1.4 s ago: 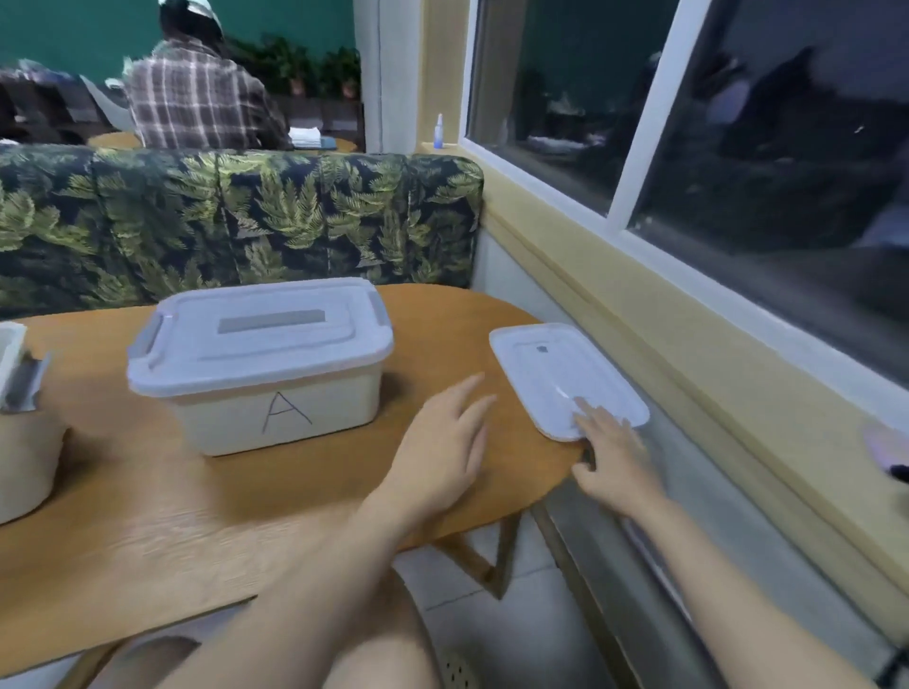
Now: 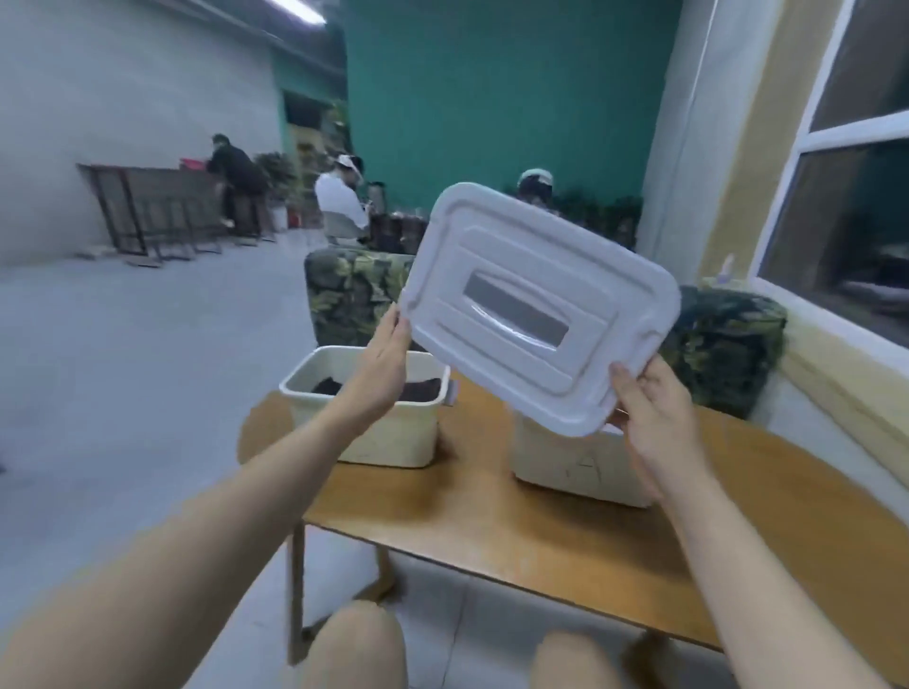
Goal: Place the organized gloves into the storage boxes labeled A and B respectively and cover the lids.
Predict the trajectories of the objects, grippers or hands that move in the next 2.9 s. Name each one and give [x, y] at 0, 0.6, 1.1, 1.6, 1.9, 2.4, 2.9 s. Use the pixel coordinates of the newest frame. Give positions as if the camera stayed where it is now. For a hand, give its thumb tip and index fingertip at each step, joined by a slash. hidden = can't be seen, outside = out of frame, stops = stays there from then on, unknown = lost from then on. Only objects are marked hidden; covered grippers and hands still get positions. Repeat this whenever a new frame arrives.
pale lavender lid with gray handle: [533, 308] [363, 352] [364, 372] [364, 376] [367, 378] [366, 377] [442, 256]
cream storage box labeled B: [369, 412] [369, 412] [369, 412] [369, 412] [369, 412] [367, 440] [444, 318]
left hand: [408, 310]/[408, 298] [269, 368]/[283, 355] [274, 375]/[286, 353] [278, 356]/[274, 372] [301, 369]/[297, 381] [299, 357]/[307, 364] [339, 244]/[370, 253]
right hand: [613, 362]/[603, 346] [423, 351]/[435, 348] [426, 372]/[447, 366] [420, 383]/[430, 386] [422, 383]/[429, 378] [425, 381]/[446, 373] [504, 265]/[513, 260]

